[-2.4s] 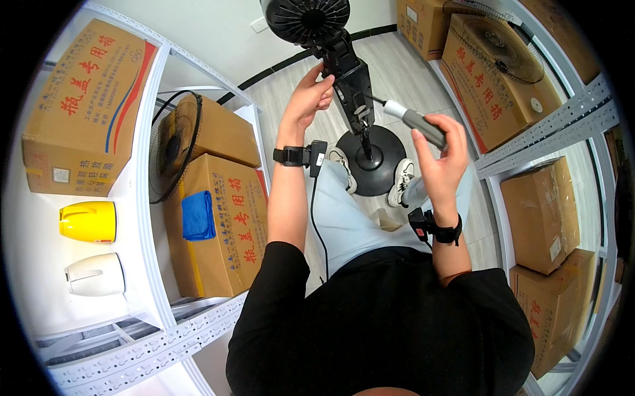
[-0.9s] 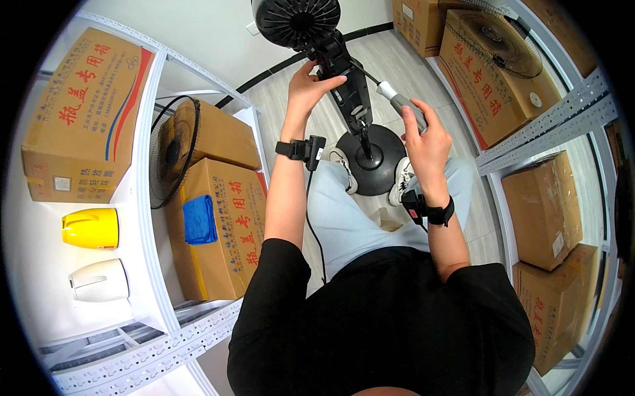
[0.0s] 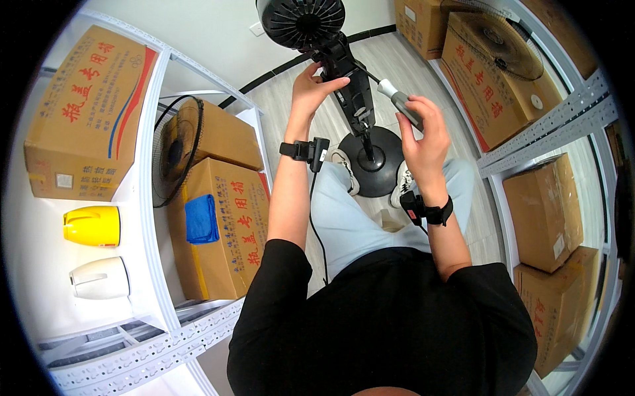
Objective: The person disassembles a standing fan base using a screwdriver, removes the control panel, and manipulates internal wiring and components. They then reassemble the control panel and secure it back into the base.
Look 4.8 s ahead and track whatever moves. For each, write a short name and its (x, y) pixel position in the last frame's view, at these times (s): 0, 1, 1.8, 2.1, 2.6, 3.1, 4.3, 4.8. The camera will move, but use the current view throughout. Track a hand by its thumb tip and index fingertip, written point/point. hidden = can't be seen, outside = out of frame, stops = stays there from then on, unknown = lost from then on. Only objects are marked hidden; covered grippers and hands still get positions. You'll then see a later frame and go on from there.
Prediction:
right hand: (399, 113)/(410, 99) (405, 112)/(418, 99) (408, 111)/(429, 98) (409, 113)/(428, 98) (406, 116)/(422, 98) (407, 113)/(427, 96) (402, 121)/(420, 100) (411, 114)/(428, 97)

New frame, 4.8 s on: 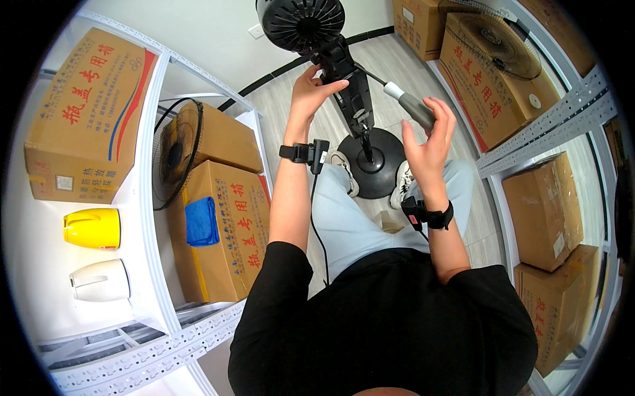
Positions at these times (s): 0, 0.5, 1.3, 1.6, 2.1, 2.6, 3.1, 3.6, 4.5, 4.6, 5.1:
gray and white screwdriver: (405, 99) (405, 99) (404, 105) (412, 110) (383, 119) (413, 115) (391, 92) (379, 90) stops
left hand: (344, 85)/(323, 67) (343, 84)/(321, 68) (342, 85)/(322, 67) (321, 81)/(324, 68) (313, 68)/(326, 68) (320, 76)/(327, 70) (322, 81)/(323, 69) (329, 94)/(328, 80) (341, 105)/(333, 87) (339, 106)/(333, 89) (323, 91)/(317, 91)
right hand: (410, 114)/(427, 97) (408, 116)/(422, 102) (408, 119)/(421, 108) (416, 125)/(430, 114) (391, 131)/(403, 119) (426, 116)/(436, 107) (376, 80)/(378, 75) (364, 73)/(367, 82) (368, 73)/(371, 82) (366, 73)/(370, 82) (372, 75)/(371, 77)

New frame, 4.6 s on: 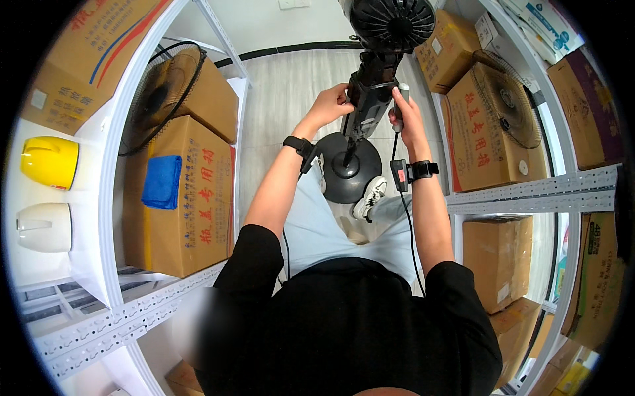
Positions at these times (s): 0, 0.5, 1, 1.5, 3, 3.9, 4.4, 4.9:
gray and white screwdriver: (399, 111) (400, 114) (392, 153) (344, 165) (351, 178) stops
black fan control panel: (351, 104) (344, 90) (285, 93) (274, 120) (307, 129) (310, 129) stops
left hand: (352, 108)/(351, 89) (341, 87)/(334, 84) (277, 82)/(269, 93) (241, 95)/(242, 111) (149, 255)/(158, 245) (151, 253)/(154, 245) (156, 248)/(151, 245) (154, 247)/(153, 240)
right hand: (395, 89)/(393, 98) (399, 94)/(394, 94) (384, 137)/(385, 139) (327, 162)/(328, 156) (340, 172)/(340, 162) stops

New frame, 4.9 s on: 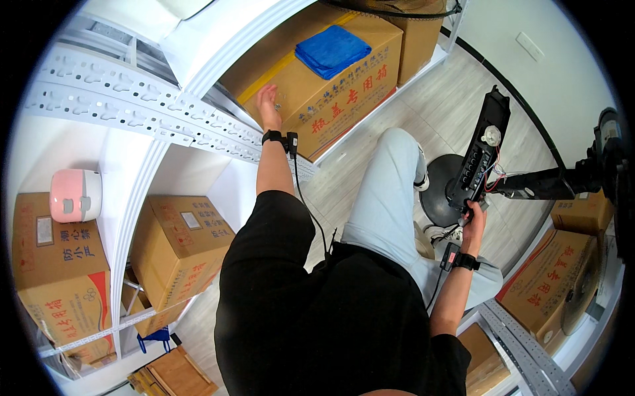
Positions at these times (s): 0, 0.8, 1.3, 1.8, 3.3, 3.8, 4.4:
gray and white screwdriver: (472, 213) (473, 217) (479, 213) (480, 212) (494, 234) (495, 233) (492, 229)
black fan control panel: (486, 147) (488, 150) (487, 150) (484, 152) (477, 163) stops
left hand: (265, 90)/(269, 85) (269, 85)/(284, 85) (344, 66)/(349, 60) (481, 167)/(484, 155) (474, 179)/(479, 168) stops
right hand: (471, 200)/(476, 193) (472, 204)/(477, 197) (473, 204)/(477, 195) (471, 202)/(475, 195) (493, 232)/(499, 231) (493, 230)/(500, 229) (489, 227)/(500, 225)

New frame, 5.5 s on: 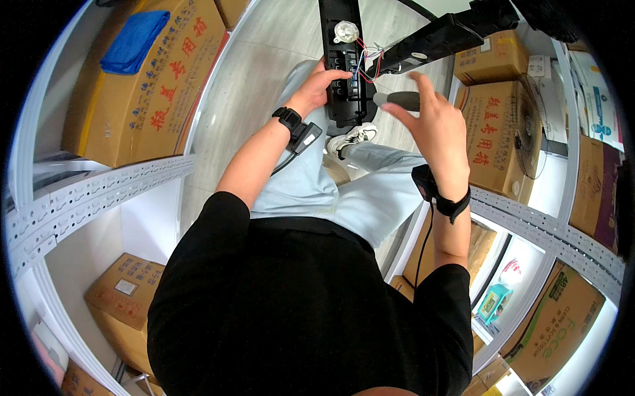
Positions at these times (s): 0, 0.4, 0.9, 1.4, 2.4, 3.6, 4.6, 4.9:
gray and white screwdriver: (395, 100) (394, 101) (390, 99) (394, 99) (399, 103) (426, 84) (369, 73) (359, 70)
right hand: (399, 106)/(409, 93) (400, 107)/(407, 91) (388, 105)/(401, 88) (396, 106)/(404, 88) (406, 112)/(414, 90) (428, 92)/(454, 84) (362, 76)/(367, 61) (355, 74)/(356, 59)

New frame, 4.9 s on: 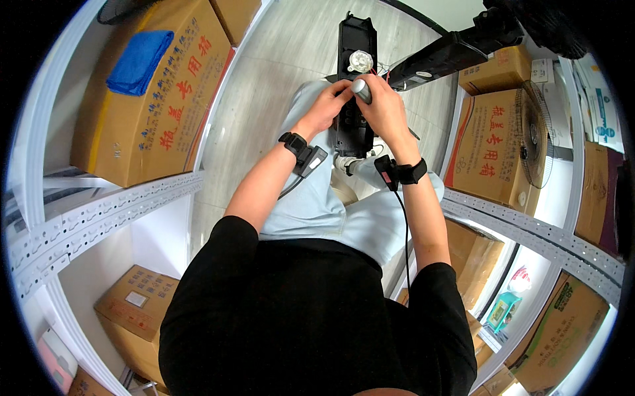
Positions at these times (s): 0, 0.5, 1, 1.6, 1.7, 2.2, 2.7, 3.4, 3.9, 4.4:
gray and white screwdriver: (363, 92) (387, 50) (427, 80) (410, 110) (405, 108) (401, 108) (400, 107) (397, 97) (393, 91) (392, 89)
left hand: (353, 87)/(361, 88) (359, 93)/(367, 90) (358, 96)/(348, 71) (359, 97)/(346, 74) (359, 96)/(345, 73) (357, 96)/(345, 73) (358, 96)/(346, 72) (359, 97)/(346, 74) stops
right hand: (360, 96)/(360, 81) (377, 52)/(388, 43) (404, 71)/(417, 69) (406, 110)/(422, 102) (398, 109)/(414, 100) (396, 109)/(409, 101) (396, 108)/(410, 101) (392, 97)/(415, 87) (389, 89)/(399, 74) (400, 89)/(407, 76)

